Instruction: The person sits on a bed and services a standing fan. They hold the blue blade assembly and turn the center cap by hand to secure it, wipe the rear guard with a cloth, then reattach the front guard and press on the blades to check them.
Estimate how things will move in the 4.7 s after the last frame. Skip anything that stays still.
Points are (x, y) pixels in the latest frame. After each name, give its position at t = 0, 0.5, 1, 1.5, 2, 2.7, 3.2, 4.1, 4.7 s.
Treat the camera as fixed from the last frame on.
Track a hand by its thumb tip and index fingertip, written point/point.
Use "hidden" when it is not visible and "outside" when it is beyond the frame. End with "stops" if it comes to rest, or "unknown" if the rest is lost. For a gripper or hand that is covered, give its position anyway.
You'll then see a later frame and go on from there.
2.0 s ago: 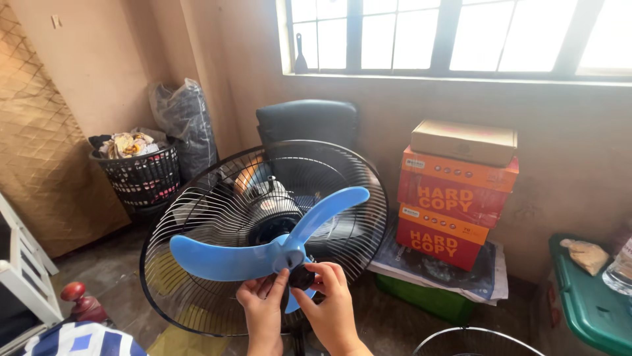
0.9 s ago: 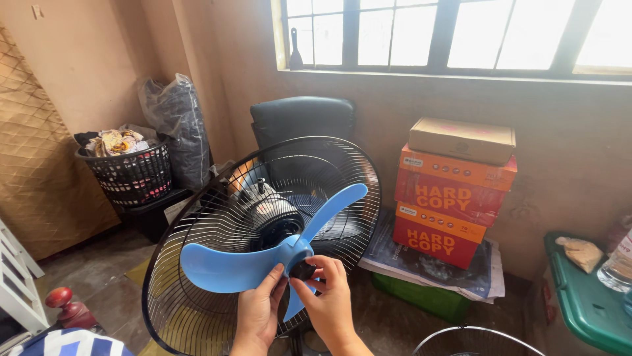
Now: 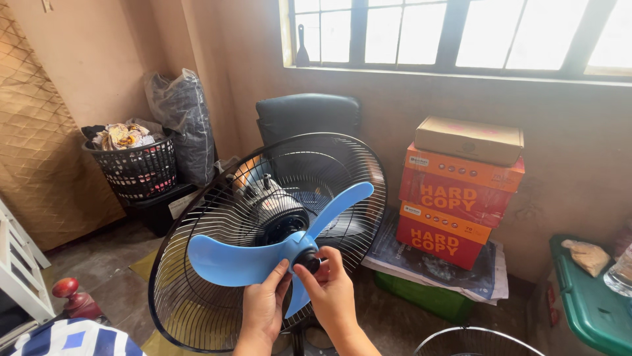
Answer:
black round fan blade cap: (308, 262) (301, 267) (291, 273) (287, 274) (288, 273) (293, 273) (297, 271) stops
blue three-blade fan propeller: (297, 247) (292, 251) (282, 255) (279, 254) (280, 255) (284, 254) (287, 254) stops
left hand: (282, 263)/(280, 258) (276, 266)/(273, 260) (264, 273)/(263, 266) (261, 273)/(260, 263) (263, 271)/(260, 263) (268, 271)/(263, 262) (269, 270)/(265, 262) (272, 270)/(267, 262) (273, 270)/(270, 262)
right hand: (297, 269)/(315, 256) (292, 281)/(310, 259) (275, 291)/(298, 260) (272, 287)/(296, 263) (277, 290)/(297, 264) (283, 289)/(299, 262) (285, 281)/(302, 262) (283, 287)/(308, 265) (289, 282)/(311, 262)

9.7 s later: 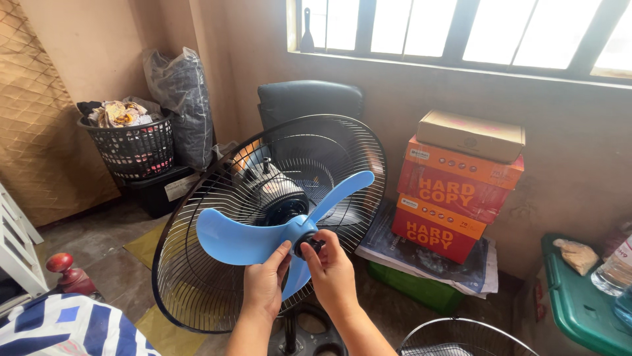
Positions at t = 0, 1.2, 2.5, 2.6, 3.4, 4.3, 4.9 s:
right hand: (301, 249)/(314, 239) (300, 250)/(320, 243) (305, 265)/(313, 249) (305, 264)/(316, 247) (298, 258)/(311, 239) (297, 260)/(309, 242) (302, 249)/(315, 239)

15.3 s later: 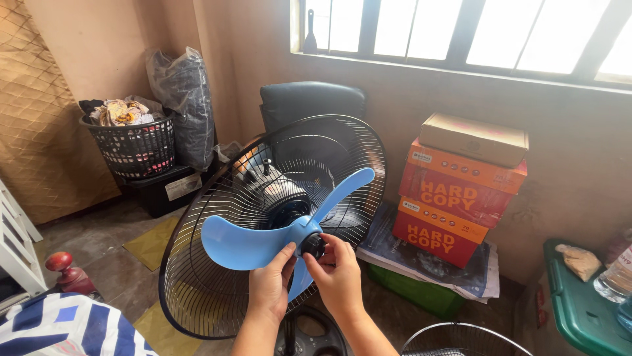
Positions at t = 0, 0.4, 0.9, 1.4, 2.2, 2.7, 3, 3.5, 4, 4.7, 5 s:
black round fan blade cap: (313, 245) (312, 247) (311, 243) (311, 244) (312, 244) (312, 246) (313, 245) (314, 244) (343, 266) (351, 276) (345, 275)
right hand: (306, 258)/(320, 237) (307, 261)/(318, 238) (305, 254)/(319, 237) (303, 253)/(320, 238) (301, 253)/(321, 239) (303, 259)/(318, 236) (301, 253)/(322, 235) (301, 256)/(322, 239) (355, 283)/(348, 247) (367, 287)/(356, 248) (361, 287)/(353, 251)

